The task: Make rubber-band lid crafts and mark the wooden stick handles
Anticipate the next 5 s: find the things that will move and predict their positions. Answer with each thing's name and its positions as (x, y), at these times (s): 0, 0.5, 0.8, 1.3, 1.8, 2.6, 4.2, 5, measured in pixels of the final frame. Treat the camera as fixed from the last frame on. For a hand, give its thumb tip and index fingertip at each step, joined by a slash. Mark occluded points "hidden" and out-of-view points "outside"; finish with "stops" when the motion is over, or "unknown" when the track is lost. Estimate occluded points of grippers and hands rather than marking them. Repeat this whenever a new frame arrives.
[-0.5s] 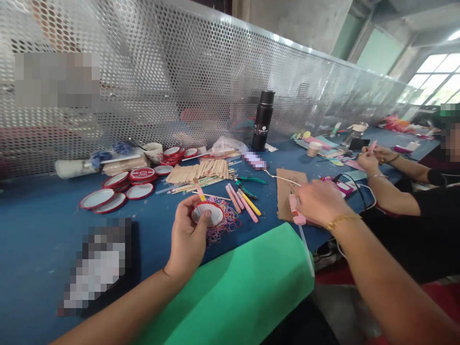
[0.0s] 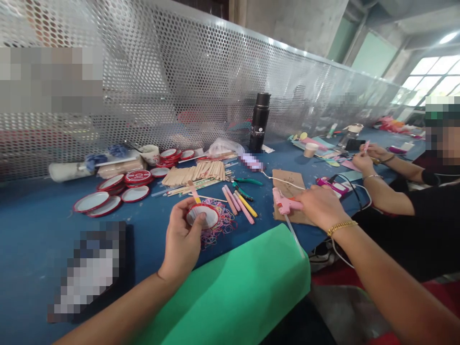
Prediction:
red-rimmed lid with stick handle: (203, 216) (204, 218) (203, 216) (193, 211) (201, 212) (201, 206) (196, 208) (193, 206)
pink hot glue gun: (285, 203) (273, 194) stops
left hand: (204, 212)/(196, 201) (205, 213)/(197, 202) (207, 212)/(195, 201) (197, 210)/(189, 200) (199, 211)/(191, 199) (194, 207)/(192, 200) unknown
right hand: (300, 203)/(299, 207) (285, 189)/(284, 192) (235, 206)/(230, 194) (199, 212)/(201, 210) (203, 205)/(204, 206) (201, 208)/(201, 195) (202, 207)/(203, 191) (225, 175)/(221, 175)

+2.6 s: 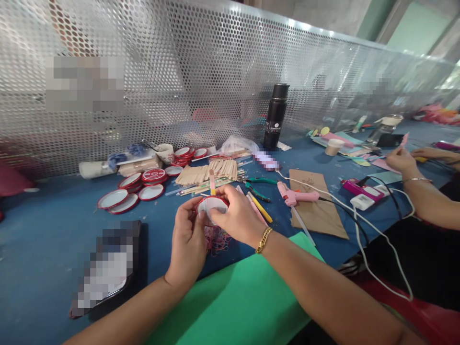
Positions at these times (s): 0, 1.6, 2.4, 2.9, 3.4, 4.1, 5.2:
red-rimmed lid with stick handle: (212, 208) (208, 211) (206, 207) (179, 219) (177, 220) hidden (176, 221)
green-handled cutting pliers: (255, 186) (255, 186) (255, 186) (255, 186) (255, 186) (255, 186) (247, 172)
long thin wooden stick: (226, 201) (226, 201) (226, 201) (226, 201) (219, 197) (207, 211) (174, 228)
right hand: (213, 210)/(213, 196) (213, 209)/(215, 193) (238, 176)/(234, 175) (235, 190)/(233, 193) (239, 197)/(237, 199) (216, 206)/(216, 212) (255, 177)/(251, 184)

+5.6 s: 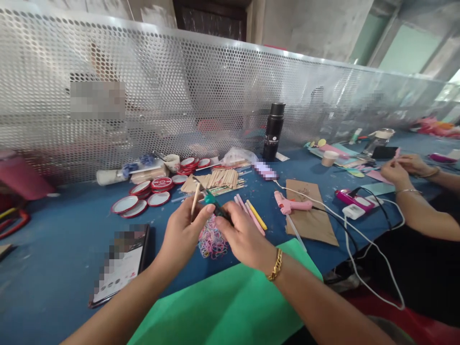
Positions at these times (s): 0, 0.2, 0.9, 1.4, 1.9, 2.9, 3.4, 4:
green-handled cutting pliers: (211, 199) (214, 202) (220, 206) (214, 214) stops
left hand: (213, 206)/(209, 207) (215, 201)/(204, 215) (183, 204)/(188, 210) (193, 208)/(198, 205) (196, 210)/(199, 209) (193, 211)/(198, 213) (193, 212)/(199, 213) (192, 211)/(197, 221)
right hand: (218, 216)/(220, 221) (216, 219)/(218, 216) (223, 220)/(223, 230) (213, 228)/(219, 237) (211, 229)/(222, 233) (210, 233)/(222, 237) (211, 232)/(218, 232) (210, 234)/(220, 233)

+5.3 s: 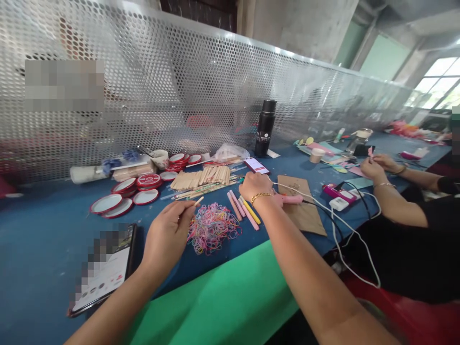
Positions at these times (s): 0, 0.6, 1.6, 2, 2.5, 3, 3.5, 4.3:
green-handled cutting pliers: (242, 182) hidden (251, 188) stops
long thin wooden stick: (196, 203) (201, 209) (200, 218) (207, 211) (216, 191) (206, 206) (220, 202) hidden
short wooden stick piece: hidden hidden hidden (202, 212) (201, 210) (201, 208) (189, 207) (192, 211)
left hand: (194, 207)/(198, 207) (198, 211)/(203, 210) (194, 223)/(199, 229) (199, 215)/(207, 221) (195, 196)/(196, 180) (202, 209)/(204, 207) (186, 209)/(187, 208) (192, 215)/(193, 214)
right hand: (244, 183)/(249, 179) (230, 184)/(234, 181) (208, 222)/(206, 225) (206, 209)/(206, 222) (213, 196)/(213, 193) (202, 208)/(206, 207) (225, 209)/(232, 213) (188, 211)/(196, 210)

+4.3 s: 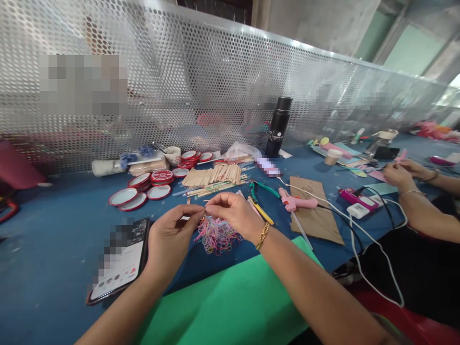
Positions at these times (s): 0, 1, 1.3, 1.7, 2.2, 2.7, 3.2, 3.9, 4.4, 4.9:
pink hot glue gun: (292, 202) (292, 202) (289, 200) (288, 202) (284, 231) (274, 244) stops
short wooden stick piece: (204, 209) (205, 207) (209, 211) (217, 216) (218, 221) (218, 225) stops
left hand: (204, 213)/(204, 212) (208, 211)/(201, 205) (214, 214)/(206, 208) (219, 222)/(213, 212) (219, 226)/(213, 211) (217, 231)/(215, 211) stops
right hand: (200, 209)/(208, 208) (235, 198)/(233, 203) (305, 199)/(299, 199) (301, 201)/(295, 199) (296, 241)/(271, 235) (283, 256)/(261, 270) (278, 253)/(259, 269) (277, 253)/(260, 267) stops

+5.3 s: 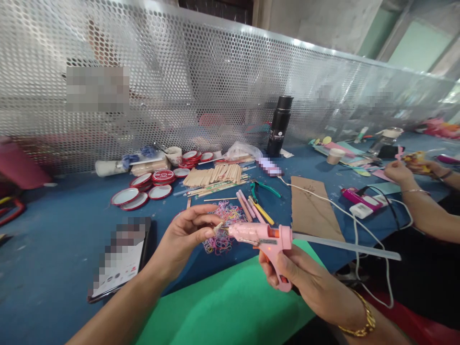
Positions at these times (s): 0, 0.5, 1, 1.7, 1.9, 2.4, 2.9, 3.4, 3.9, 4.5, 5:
red-rimmed lid with stick handle: hidden hidden hidden (184, 222) (180, 224) (215, 209) (229, 255) stops
pink hot glue gun: (267, 242) (301, 217) (313, 216) (315, 222) stops
short wooden stick piece: (218, 226) (211, 217) (204, 211) (159, 190) (159, 192) (180, 203) (205, 214) (206, 219) stops
left hand: (217, 231)/(216, 210) (209, 221)/(207, 201) (201, 215)/(200, 196) (161, 189)/(155, 177) (158, 196)/(155, 177) (176, 207)/(175, 186) (201, 219)/(201, 201) (204, 221)/(205, 203) (205, 223)/(205, 203) (205, 223)/(206, 204) (204, 217)/(210, 210)
right hand: (273, 250)/(260, 268) (305, 229)/(298, 215) (323, 224)/(314, 212) (201, 225)/(209, 205) (167, 236)/(192, 212) (211, 224)/(217, 200) (234, 269)/(232, 232) (233, 272)/(229, 235) (233, 273)/(227, 235) (232, 273)/(226, 236) (232, 267)/(229, 235)

